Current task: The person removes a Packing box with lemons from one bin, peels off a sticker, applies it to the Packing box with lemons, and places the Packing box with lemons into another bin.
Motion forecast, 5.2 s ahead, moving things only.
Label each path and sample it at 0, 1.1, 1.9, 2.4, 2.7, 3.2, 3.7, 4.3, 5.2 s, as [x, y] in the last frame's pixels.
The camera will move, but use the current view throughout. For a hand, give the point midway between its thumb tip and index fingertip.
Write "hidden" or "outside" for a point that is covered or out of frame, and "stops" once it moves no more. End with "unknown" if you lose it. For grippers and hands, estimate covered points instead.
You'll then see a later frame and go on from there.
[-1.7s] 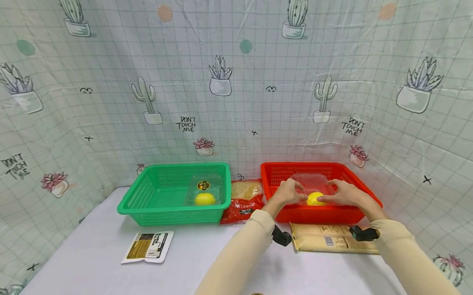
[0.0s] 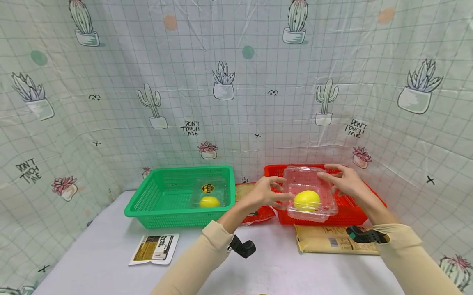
clear plastic box with a lemon: [308, 193] [283, 216] [263, 226] [254, 233] [249, 238] [247, 242] stops
left hand: [291, 188] [262, 210] [237, 213] [228, 213] [224, 214] [223, 216] [224, 219] [224, 221] [231, 260]
right hand: [320, 170] [298, 193] [289, 211] [281, 224] [276, 230] [273, 239] [272, 238] [272, 237] [276, 286]

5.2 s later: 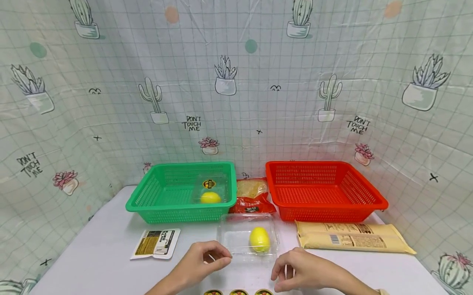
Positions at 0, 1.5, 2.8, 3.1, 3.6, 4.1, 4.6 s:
round black and yellow sticker: [264, 292] hidden [257, 285] [256, 270] [253, 248] [250, 239] [247, 232]
left hand: [233, 256] outside outside [248, 283] [250, 246] [246, 236] [244, 228]
right hand: [277, 282] outside [267, 286] [266, 270] [262, 252] [261, 239] [253, 230]

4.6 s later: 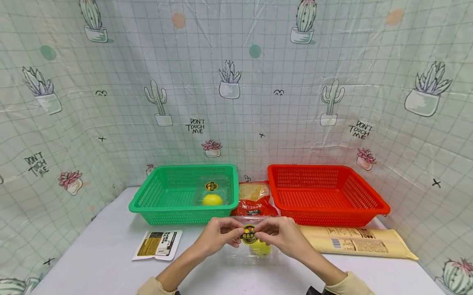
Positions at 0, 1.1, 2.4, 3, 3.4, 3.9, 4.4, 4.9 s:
right hand: [256, 233] [254, 229] [254, 229] [253, 230] [256, 228] [255, 225] stops

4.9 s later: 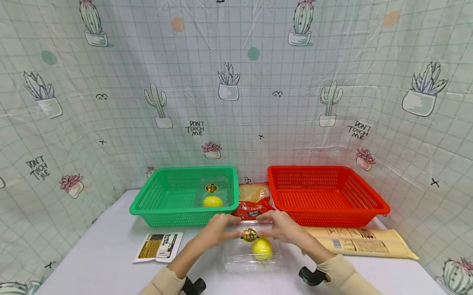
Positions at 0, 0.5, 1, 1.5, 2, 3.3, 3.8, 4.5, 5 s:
clear plastic box with a lemon: [251, 245] [251, 245] [251, 245] [251, 245] [251, 245] [251, 245] [252, 233] [240, 210] [227, 203]
round black and yellow sticker: [249, 234] [249, 234] [249, 234] [249, 234] [249, 234] [252, 234] [252, 223] [238, 200] [225, 192]
left hand: [244, 225] [247, 227] [245, 224] [246, 228] [237, 225] [228, 223] [227, 216] [214, 200] [205, 198]
right hand: [258, 226] [255, 227] [255, 224] [255, 228] [259, 226] [277, 243] [281, 235] [271, 208] [258, 190]

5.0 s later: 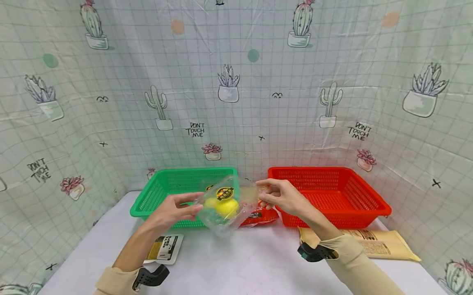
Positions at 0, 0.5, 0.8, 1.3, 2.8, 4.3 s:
clear plastic box with a lemon: [227, 205] [215, 193] [206, 187] [192, 187] [178, 194] [179, 196]
round black and yellow sticker: [225, 193] [213, 182] [203, 175] [190, 175] [176, 187] [175, 195]
left hand: [205, 200] [198, 194] [189, 189] [177, 187] [164, 196] unknown
right hand: [258, 191] [242, 176] [227, 173] [210, 181] [193, 197] unknown

